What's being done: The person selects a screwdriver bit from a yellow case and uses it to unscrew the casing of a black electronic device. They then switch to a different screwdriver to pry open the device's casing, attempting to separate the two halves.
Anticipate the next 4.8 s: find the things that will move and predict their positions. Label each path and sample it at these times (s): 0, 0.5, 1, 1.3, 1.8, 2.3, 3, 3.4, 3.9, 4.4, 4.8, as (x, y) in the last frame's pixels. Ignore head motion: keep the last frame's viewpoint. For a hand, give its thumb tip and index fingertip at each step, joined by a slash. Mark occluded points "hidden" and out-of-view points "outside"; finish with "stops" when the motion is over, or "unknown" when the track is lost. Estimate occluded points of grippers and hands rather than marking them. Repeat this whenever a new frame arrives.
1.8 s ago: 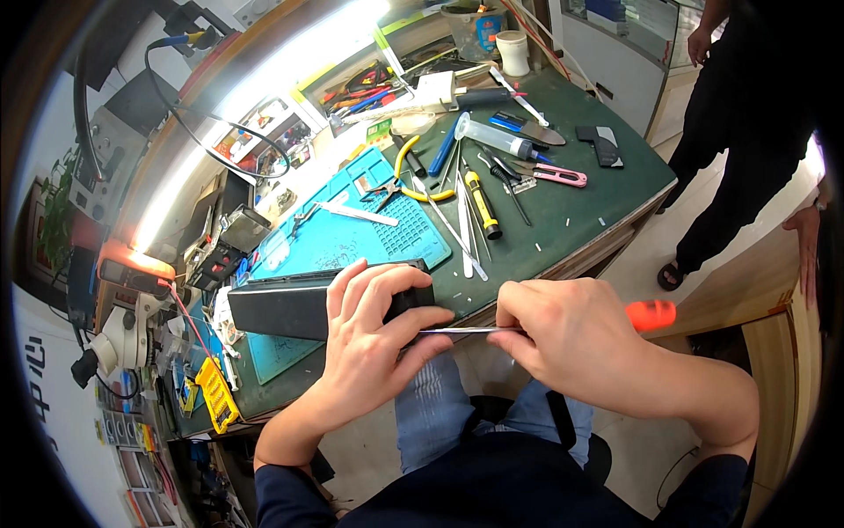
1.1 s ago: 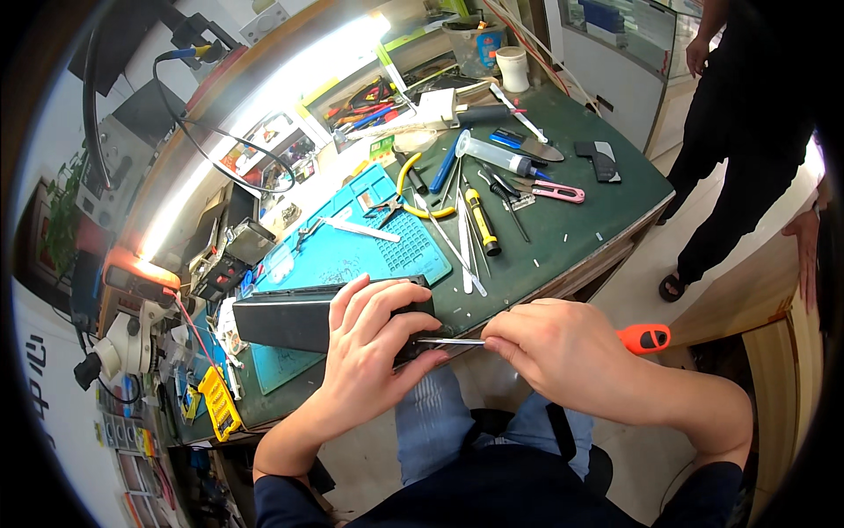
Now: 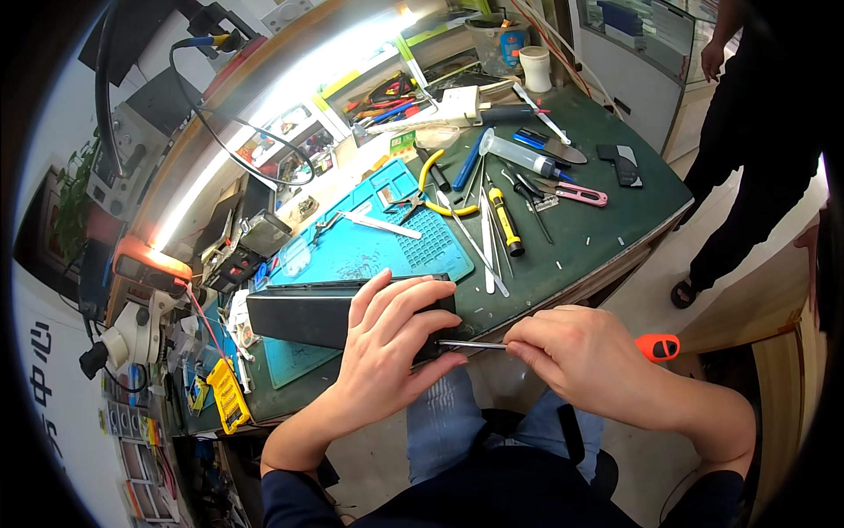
long black electronic device: (342, 314) (342, 315) (354, 321) (360, 314) (360, 307) (327, 317) (334, 316) (330, 310) (326, 305) stops
long orange-handled screwdriver: (651, 347) (654, 340) (666, 325) (661, 322) (652, 321) (643, 326) (646, 329) (644, 294) (634, 286) (633, 286) (646, 250)
left hand: (455, 362)/(452, 324) (458, 356)/(450, 340) (359, 278)/(346, 260) (323, 264)/(319, 282) (331, 253)/(339, 258) (436, 368)/(439, 325) (438, 351)/(434, 334) (437, 333)/(431, 314) (434, 322)/(431, 300) (445, 326)/(442, 261) (432, 332)/(407, 244)
right hand: (517, 352)/(522, 346) (510, 357)/(526, 347) (513, 349)/(524, 342) (507, 345)/(519, 337) (502, 340)/(513, 331) (492, 345)/(508, 335) (483, 346)/(498, 337) (473, 312)/(497, 308) (469, 310)/(490, 303) (477, 307)/(488, 300) (513, 248)/(511, 242)

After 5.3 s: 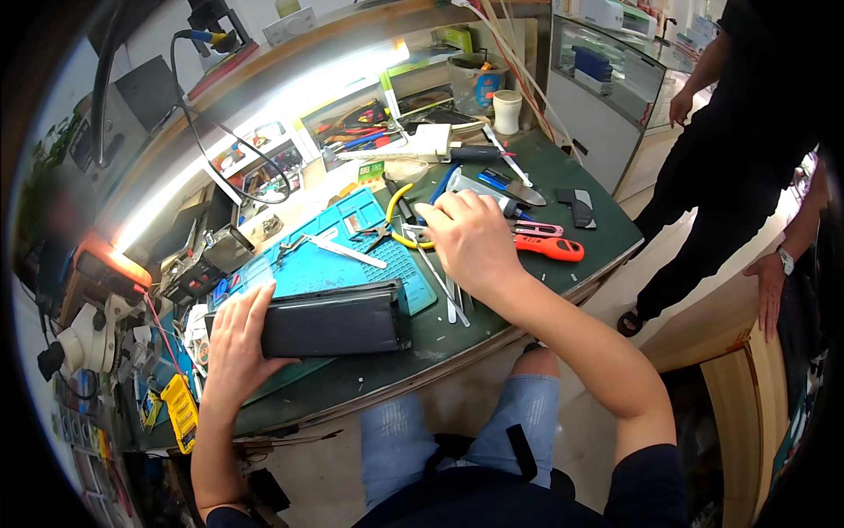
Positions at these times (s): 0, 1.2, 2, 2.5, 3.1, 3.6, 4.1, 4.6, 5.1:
long black electronic device: (311, 323) (245, 299) (202, 284) (194, 339) (278, 365) (315, 333) (321, 330) (321, 333) (333, 355)
long orange-handled screwdriver: (543, 246) (534, 254) (534, 254) (534, 254) (534, 254) (570, 259) (432, 405) (421, 410) (534, 393)
left hand: (291, 362)/(269, 284) (174, 274)/(201, 234) (225, 306)/(199, 267) (150, 351)/(158, 317) (222, 347)/(248, 328) (279, 303)/(298, 296) (287, 299)/(308, 293) (290, 322)/(309, 365) (376, 403)/(360, 325)
right hand: (427, 240)/(422, 218) (300, 332)/(284, 246) (258, 346)/(248, 268) (354, 348)/(346, 333) (378, 259)/(369, 248) (513, 237)/(500, 219) (407, 383)/(401, 291) (411, 388)/(393, 302) (424, 408)/(429, 329)

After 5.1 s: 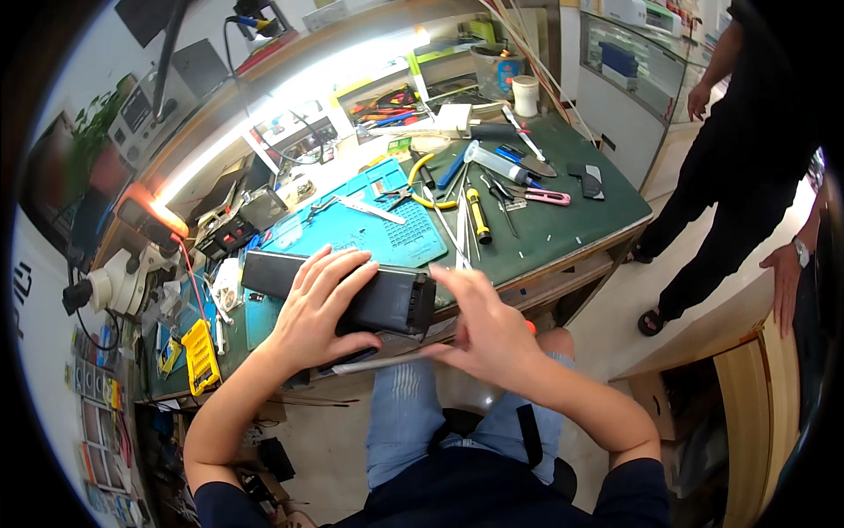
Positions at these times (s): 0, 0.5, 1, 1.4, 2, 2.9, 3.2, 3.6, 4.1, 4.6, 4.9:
long black electronic device: (346, 292) (354, 293) (361, 297) (366, 295) (366, 295) (326, 291) (324, 291) stops
long orange-handled screwdriver: (525, 329) (549, 428) (545, 417) (562, 352) (576, 327) (577, 325) (574, 331) (587, 338) (604, 332) (574, 336) (590, 337)
left hand: (381, 345)/(373, 264) (418, 356)/(400, 269) (412, 374)/(393, 277) (412, 346)/(395, 276) (412, 346)/(396, 276) (413, 335)/(420, 297) (415, 335)/(421, 297) (416, 335)/(422, 297) (419, 328)/(423, 296) (421, 312)/(423, 300) (425, 314)/(425, 307)
right hand: (425, 354)/(436, 274) (536, 420)/(537, 402) (530, 427)/(531, 399) (562, 372)/(556, 349) (574, 352)/(570, 332) (568, 335)/(558, 315) (565, 339)/(557, 321) (573, 348)/(566, 322) (583, 334)/(570, 310) (574, 332)/(553, 319) (575, 347)/(559, 318)

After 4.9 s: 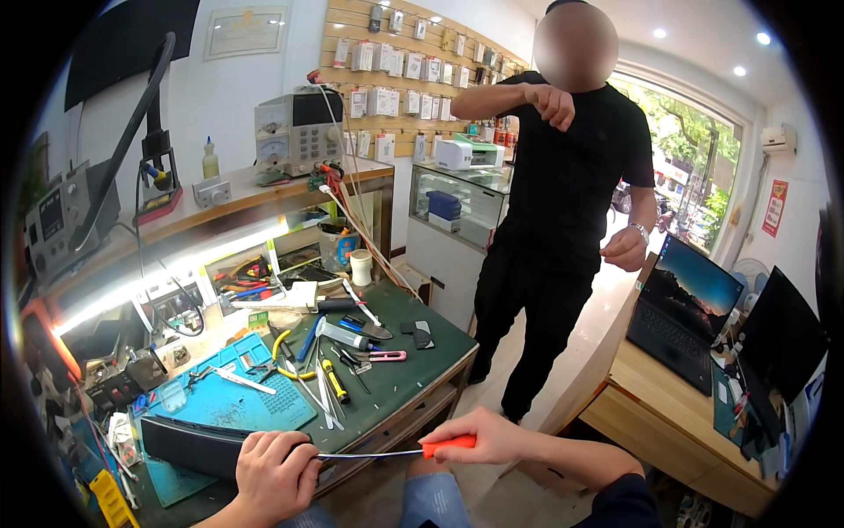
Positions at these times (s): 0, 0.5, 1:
right hand: (438, 458)/(418, 442) (453, 420)/(432, 426) (467, 414)/(448, 422)

